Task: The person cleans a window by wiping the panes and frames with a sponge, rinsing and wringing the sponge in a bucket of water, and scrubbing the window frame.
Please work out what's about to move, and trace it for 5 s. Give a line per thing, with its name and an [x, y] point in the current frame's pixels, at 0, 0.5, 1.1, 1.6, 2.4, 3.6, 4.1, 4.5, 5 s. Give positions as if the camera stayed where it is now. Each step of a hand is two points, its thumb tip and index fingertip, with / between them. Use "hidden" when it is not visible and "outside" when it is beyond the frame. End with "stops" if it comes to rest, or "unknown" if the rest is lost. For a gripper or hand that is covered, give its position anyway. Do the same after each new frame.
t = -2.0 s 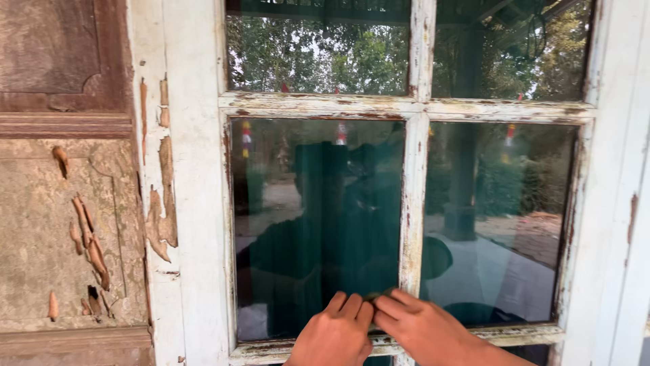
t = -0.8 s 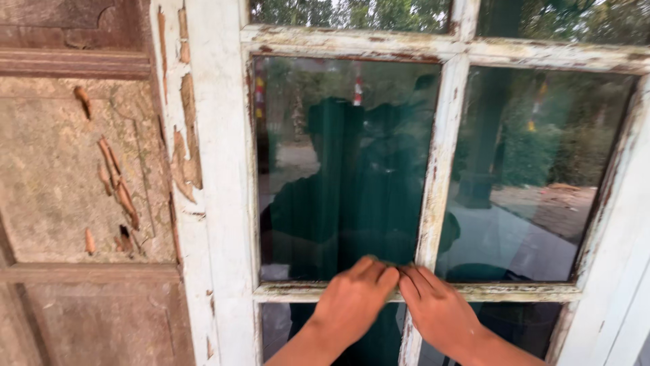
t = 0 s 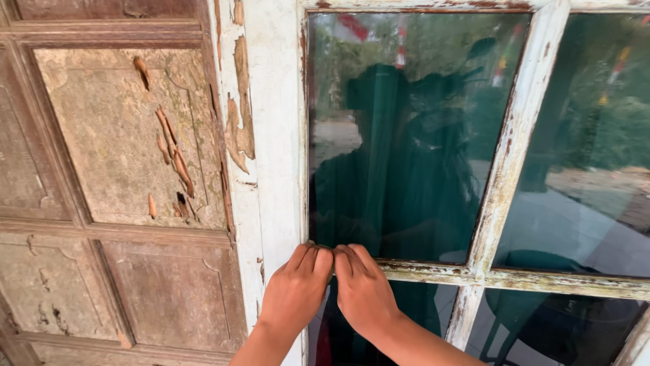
olive-green sponge: [332, 255] [307, 238] [311, 262] [440, 264] [459, 261] [452, 272] [457, 265] [447, 268] [458, 262]
left hand: [324, 266]/[325, 259] [301, 244]/[304, 226] [311, 270]/[307, 255] [429, 275]/[427, 265] [441, 265]/[457, 251] [452, 297]/[446, 276] [469, 308]/[448, 278] [461, 298]/[448, 275] [457, 295]/[444, 274]
right hand: [347, 274]/[338, 255] [324, 238]/[311, 223] [333, 265]/[328, 259] [462, 272]/[449, 259] [473, 274]/[472, 261] [467, 287]/[462, 267] [470, 288]/[442, 263] [467, 278]/[439, 258] [466, 279]/[442, 257]

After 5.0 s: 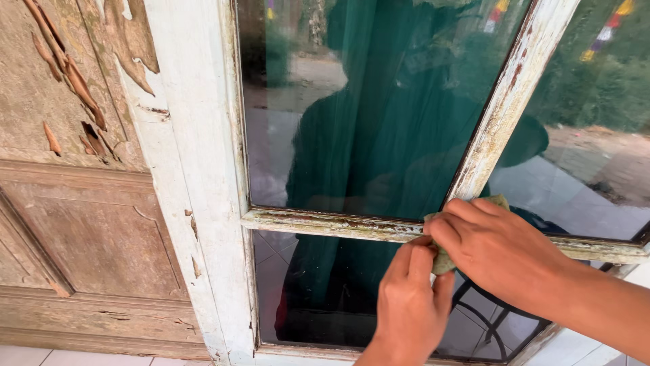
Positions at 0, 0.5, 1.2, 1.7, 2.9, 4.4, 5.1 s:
olive-green sponge: [451, 235] [398, 248] [269, 233] [271, 240] [279, 239] [295, 245] [266, 239]
left hand: [446, 273]/[434, 248] [385, 271]/[383, 261] [270, 260]/[252, 243] [271, 282]/[262, 260] [282, 246]/[268, 234] [297, 262]/[282, 249] [268, 258]/[256, 248]
right hand: [458, 254]/[432, 227] [402, 261]/[394, 232] [272, 244]/[263, 232] [280, 261]/[261, 240] [285, 224]/[285, 217] [309, 237]/[279, 215] [268, 242]/[252, 224]

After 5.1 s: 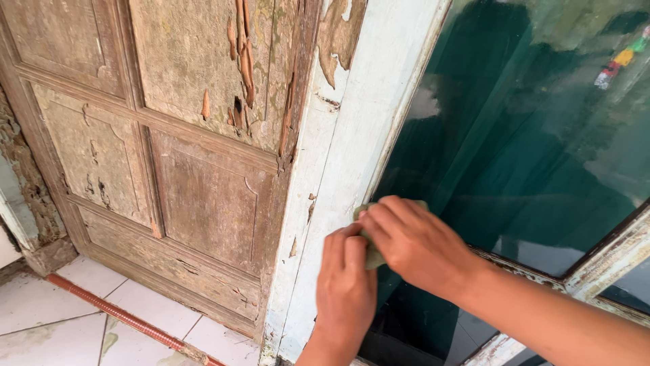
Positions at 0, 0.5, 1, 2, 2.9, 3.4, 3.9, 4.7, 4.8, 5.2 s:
olive-green sponge: [376, 235] [385, 224] [386, 220] [532, 274] [590, 297] [553, 299] [477, 258] [428, 239] [466, 250] [558, 289]
left hand: [371, 254]/[365, 241] [375, 255]/[371, 241] [373, 249]/[373, 228] [523, 312]/[534, 296] [546, 334]/[556, 322] [522, 334]/[527, 318] [438, 282]/[437, 274] [403, 274]/[406, 258] [437, 284]/[440, 271] [532, 323]/[534, 312]
right hand: [378, 239]/[367, 218] [380, 236]/[372, 217] [385, 229]/[382, 216] [557, 296]/[552, 283] [583, 331]/[577, 290] [549, 342]/[536, 296] [457, 289]/[441, 257] [430, 272]/[409, 242] [471, 285]/[448, 257] [568, 329]/[548, 306]

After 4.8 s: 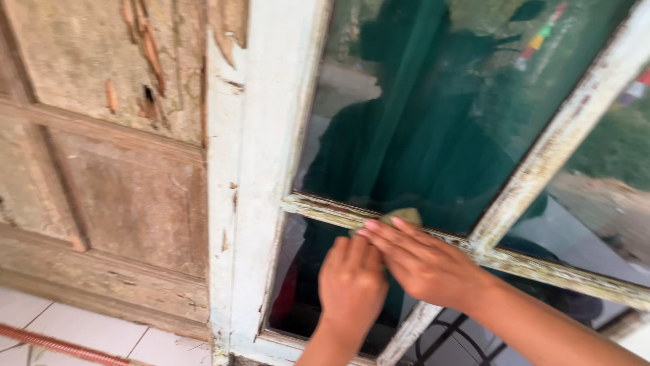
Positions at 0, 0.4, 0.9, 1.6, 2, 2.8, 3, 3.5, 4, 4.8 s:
olive-green sponge: [392, 226] [470, 251] [511, 222] [492, 252] [459, 277] [475, 290] [459, 300] [473, 288] [457, 318] [489, 277]
left hand: [370, 261]/[371, 249] [451, 284]/[452, 273] [484, 264]/[492, 248] [477, 297]/[473, 279] [439, 307]/[442, 292] [454, 317]/[466, 293] [441, 331]/[452, 306] [458, 316]/[471, 280] [447, 338]/[461, 301] [475, 289]/[473, 268]
right hand: [397, 258]/[376, 234] [479, 284]/[463, 267] [505, 269]/[495, 245] [505, 290]/[490, 269] [455, 314]/[450, 288] [477, 318]/[477, 294] [462, 331]/[462, 306] [476, 319]/[491, 288] [461, 323]/[477, 306] [493, 285]/[515, 275]

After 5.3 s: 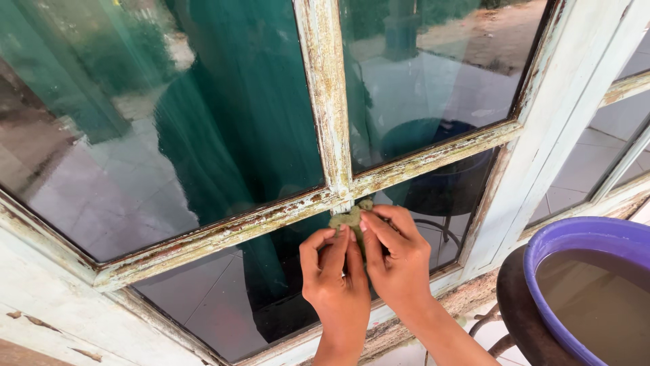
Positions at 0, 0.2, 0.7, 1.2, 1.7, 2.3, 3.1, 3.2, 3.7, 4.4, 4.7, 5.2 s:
olive-green sponge: [351, 222] [351, 218] [350, 231] [352, 256] [351, 283] [352, 300] [354, 275] [355, 285] [360, 296] [349, 287] [351, 303] [356, 311]
left hand: [350, 238]/[343, 224] [348, 239]/[343, 226] [346, 247]/[337, 235] [347, 269]/[345, 258] [345, 295]/[346, 285] [346, 315]/[347, 306] [345, 290]/[346, 272] [348, 301]/[348, 284] [355, 307]/[350, 290] [344, 298]/[341, 281] [349, 313]/[346, 300] [358, 320]/[355, 312]
right hand: [366, 222]/[364, 209] [366, 224]/[365, 211] [356, 237]/[360, 222] [368, 260]/[362, 250] [364, 284]/[360, 276] [362, 303]/[362, 300] [360, 277]/[361, 269] [364, 287]/[364, 280] [370, 297]/[370, 287] [358, 287]/[354, 276] [362, 304]/[358, 295] [372, 313]/[364, 303]

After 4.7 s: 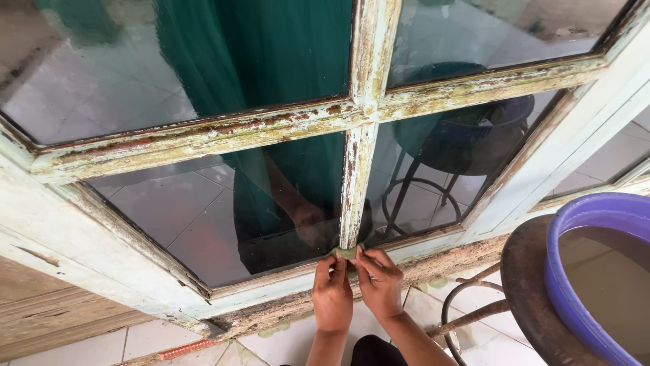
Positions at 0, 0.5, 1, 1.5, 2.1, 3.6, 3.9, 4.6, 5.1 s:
olive-green sponge: [346, 256] [350, 265] [365, 264] [401, 272] [600, 249] outside outside outside outside
left hand: [342, 267]/[342, 252] [351, 275]/[348, 266] [368, 277]/[365, 264] [399, 280]/[369, 252] [575, 294]/[605, 285] outside [647, 288]/outside [619, 314]/[644, 261] outside
right hand: [358, 260]/[356, 249] [367, 270]/[360, 259] [382, 274]/[371, 258] [420, 260]/[414, 252] outside/[628, 232] outside outside outside outside

